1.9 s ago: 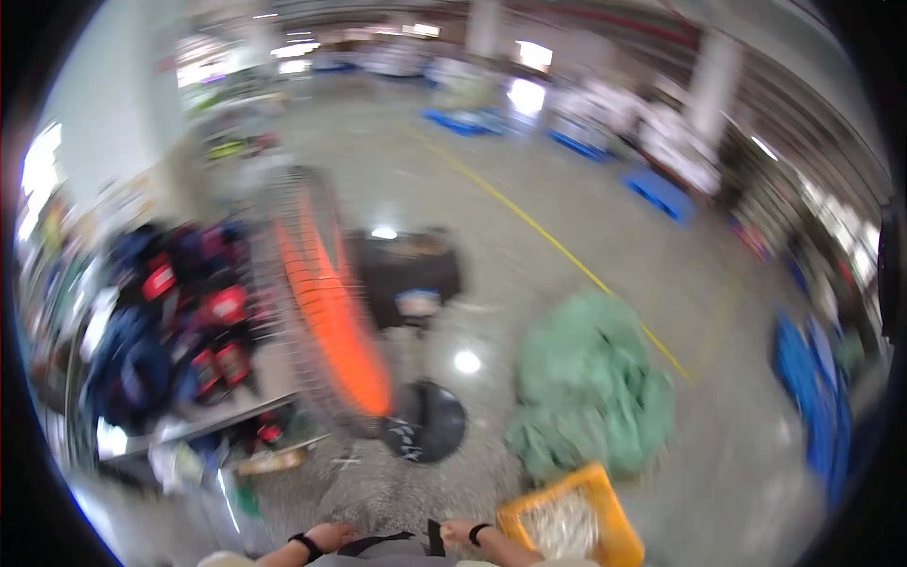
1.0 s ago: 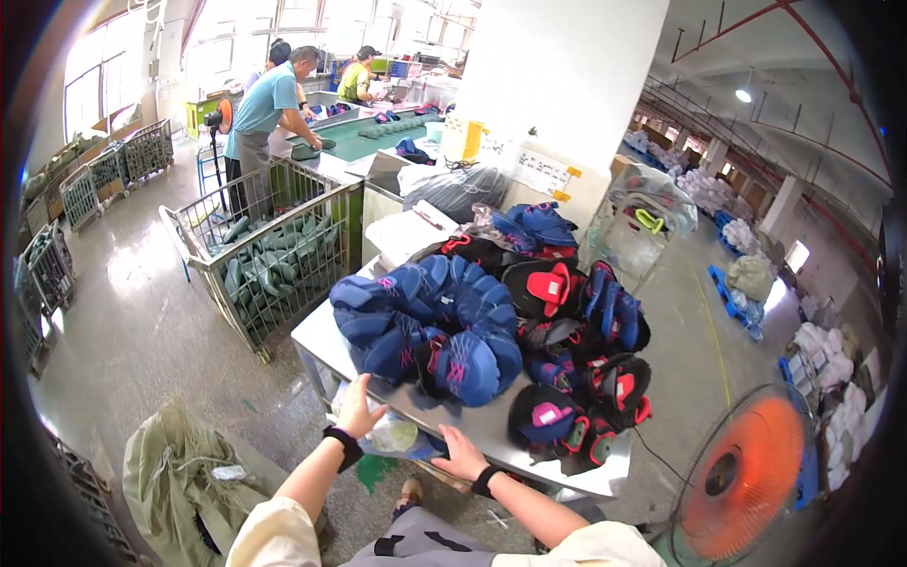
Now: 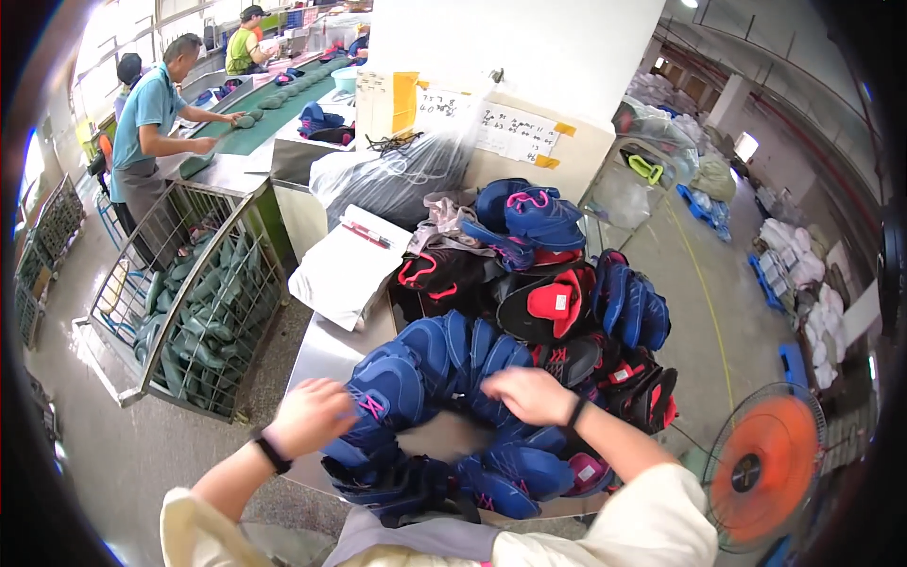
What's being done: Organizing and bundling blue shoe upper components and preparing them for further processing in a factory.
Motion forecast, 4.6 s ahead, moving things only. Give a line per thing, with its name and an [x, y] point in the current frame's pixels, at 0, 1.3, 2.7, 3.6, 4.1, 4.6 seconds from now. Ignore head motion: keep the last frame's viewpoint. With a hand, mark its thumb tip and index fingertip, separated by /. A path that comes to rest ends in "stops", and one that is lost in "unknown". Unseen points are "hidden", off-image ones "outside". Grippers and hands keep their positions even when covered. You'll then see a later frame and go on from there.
strung bundle of blue shoe uppers: [376, 425] [358, 408] [352, 430] stops
small stack of blue shoe uppers: [513, 479] [513, 479] [513, 479] [513, 479] [494, 481] [516, 471]
white tying string: hidden [431, 398] [398, 326] [365, 336] hidden hidden
left hand: [355, 421]/[345, 412] [401, 398]/[400, 388] [393, 344]/[389, 341] [387, 359]/[389, 346] [344, 337]/[344, 313] [449, 495]/[443, 457]
right hand: [507, 397]/[490, 391] [449, 411]/[462, 385] [392, 374]/[399, 354] [331, 337]/[343, 344] [485, 512]/[493, 473] [521, 487]/[540, 473]

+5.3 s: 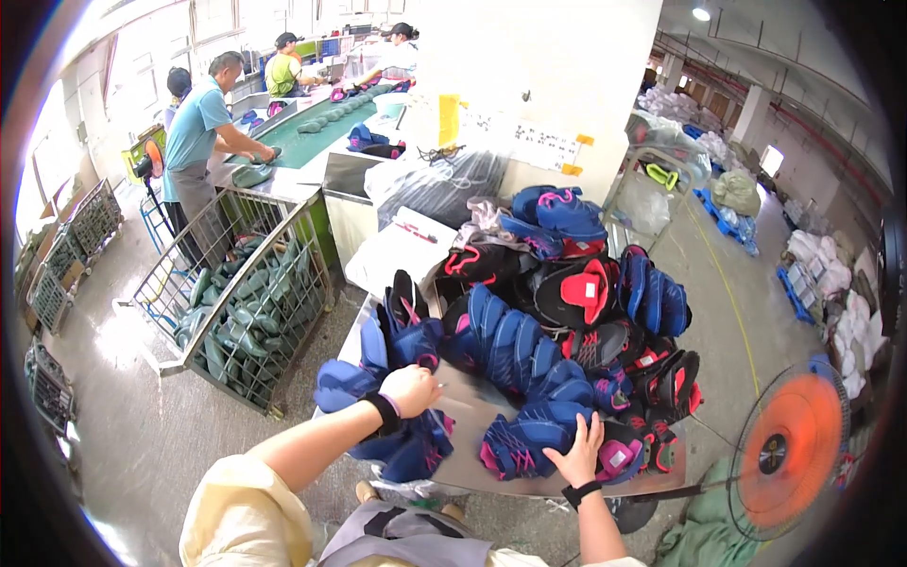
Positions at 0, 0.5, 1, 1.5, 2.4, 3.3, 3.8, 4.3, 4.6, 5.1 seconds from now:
strung bundle of blue shoe uppers: [385, 397] [397, 403] [379, 383] [258, 380] [153, 324] [139, 243] [114, 300] [97, 363] [89, 430] [86, 406]
small stack of blue shoe uppers: [539, 437] [551, 443] [530, 438] [512, 435] [525, 451] [280, 149] [299, 118] [267, 155] [267, 155] hidden
white tying string: [437, 386] [427, 316] [356, 340] [214, 329] [120, 274] [111, 223] [73, 283] [47, 354] [67, 412] [73, 399]
left hand: [436, 396]/[423, 396] [430, 317]/[435, 318] [353, 340]/[351, 359] [186, 341]/[196, 368] [99, 265]/[105, 291] [101, 222]/[106, 233] unknown
right hand: [547, 453]/[583, 416] [555, 455]/[614, 422] [544, 442]/[581, 394] [535, 440]/[562, 386] [536, 469]/[546, 430] [299, 163]/[285, 143] [319, 131]/[311, 114] [212, 265]/[208, 269] [166, 327]/[163, 333] [107, 328]/[106, 329]

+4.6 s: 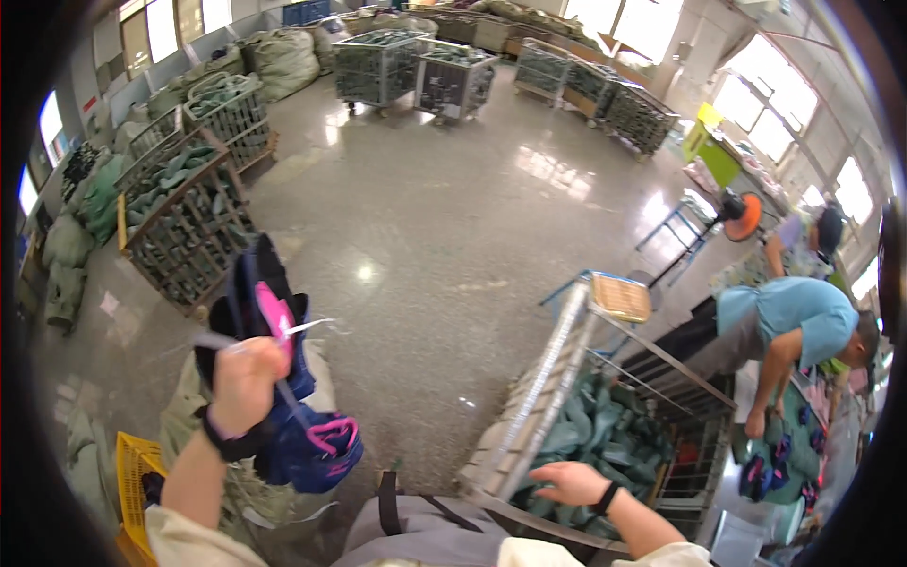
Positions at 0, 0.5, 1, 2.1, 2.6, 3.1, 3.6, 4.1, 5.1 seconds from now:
strung bundle of blue shoe uppers: [291, 397] [423, 211] [498, 174] [655, 141] [693, 142] [728, 173] [754, 200] [797, 230] [810, 317]
white tying string: [281, 361] [395, 229] [500, 209] hidden [698, 162] [719, 189] [751, 219] [799, 241] [786, 319]
left hand: [273, 344]/[274, 367] [379, 219]/[369, 243] [494, 196]/[489, 202] [605, 123]/[607, 125] [669, 133]/[671, 135] [695, 158]/[695, 160] [751, 203]/[751, 204] [810, 240]/[809, 240] [806, 318]/[809, 328]
right hand: [543, 492]/[536, 476] [541, 329]/[539, 314] [489, 221]/[495, 215] [646, 148]/[644, 153] [693, 156]/[689, 158] [712, 179]/[708, 180] [746, 213]/[741, 213] [804, 243]/[799, 242] [785, 315]/[781, 318]

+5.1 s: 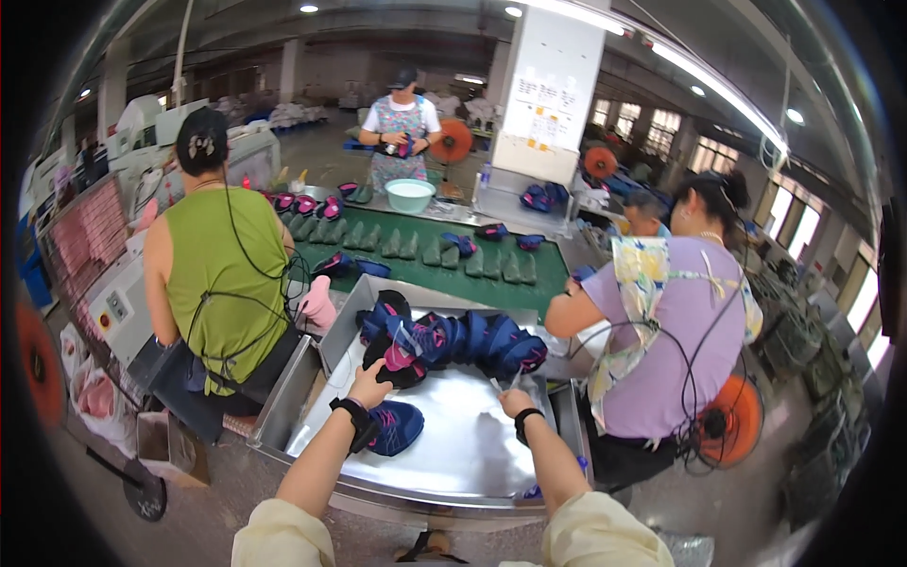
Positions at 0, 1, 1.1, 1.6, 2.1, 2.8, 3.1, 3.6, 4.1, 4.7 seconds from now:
white tying string: [499, 386] outside outside outside [789, 529] [795, 434] [792, 402] [761, 351] hidden hidden
left hand: [392, 386]/[384, 360] outside outside [762, 546]/[760, 557] [820, 488]/[817, 498] [807, 445]/[802, 452] [792, 389]/[790, 396] [751, 361]/[749, 365] [746, 292]/[745, 296] [705, 246]/[706, 249]

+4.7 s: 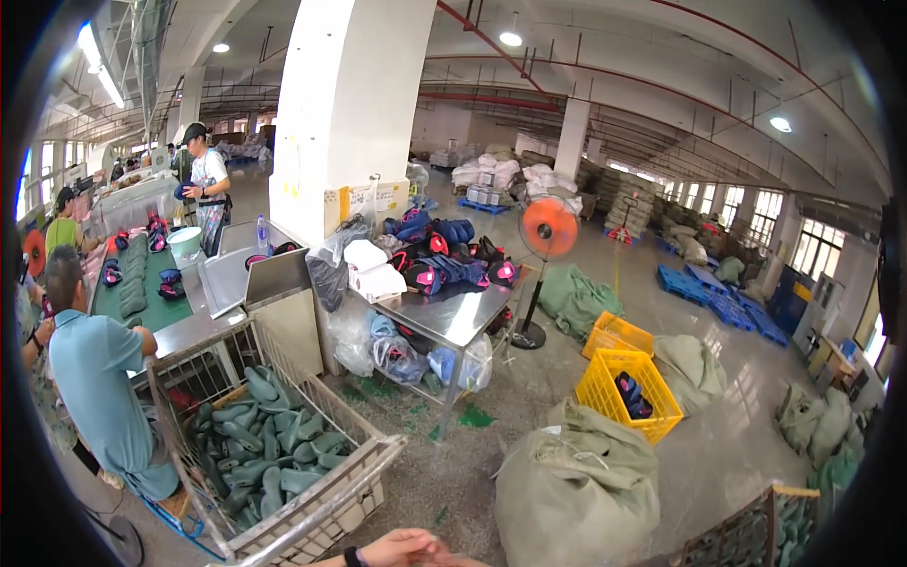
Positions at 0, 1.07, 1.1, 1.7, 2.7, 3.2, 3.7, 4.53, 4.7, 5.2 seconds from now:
nested row of blue shoe uppers: [451, 272] [451, 272] [451, 272] [446, 278] [353, 253] [272, 228] [247, 232] [271, 269] stops
white tying string: hidden [398, 312] [402, 311] hidden [326, 261] [272, 247] [236, 238] [147, 280] [142, 279] [149, 276]
blue shoe upper with pink lining: hidden hidden hidden hidden [315, 257] [249, 226] [229, 232] [154, 281] [149, 280] [157, 277]
left hand: [429, 536]/[433, 548] [408, 317]/[401, 316] [411, 315]/[403, 313] [435, 281]/[427, 298] [368, 261]/[366, 249] [294, 231]/[286, 226] [258, 232]/[254, 230] [169, 279]/[162, 282] [163, 278]/[156, 279] [168, 269]/[161, 275]
right hand: outside [470, 304]/[475, 285] [468, 298]/[473, 280] [457, 282]/[460, 276] [372, 252]/[382, 233] [292, 238]/[302, 212] [263, 235]/[272, 210] [274, 239]/[275, 225] [274, 241]/[276, 229] [273, 243]/[275, 234]

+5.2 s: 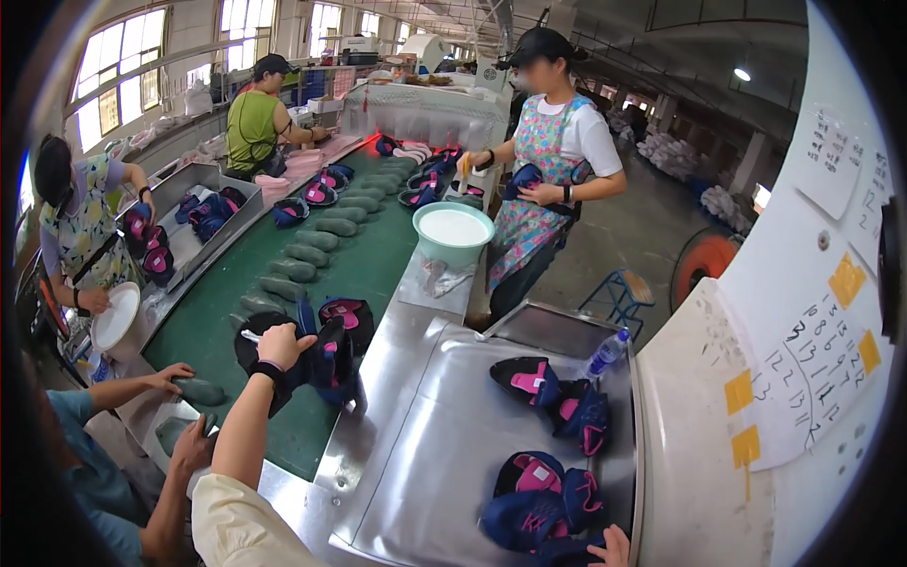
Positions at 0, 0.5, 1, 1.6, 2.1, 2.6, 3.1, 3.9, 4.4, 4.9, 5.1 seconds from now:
white tying string: [251, 337] [271, 274] [376, 476] hidden hidden hidden hidden hidden hidden hidden hidden
blue shoe upper with pink lining: [272, 347] [304, 240] [479, 316] hidden hidden hidden hidden hidden hidden hidden hidden
left hand: [313, 338]/[291, 339] [319, 262]/[314, 257] [458, 364]/[461, 360] unknown
right hand: outside/[611, 531] outside/[598, 545] outside unknown

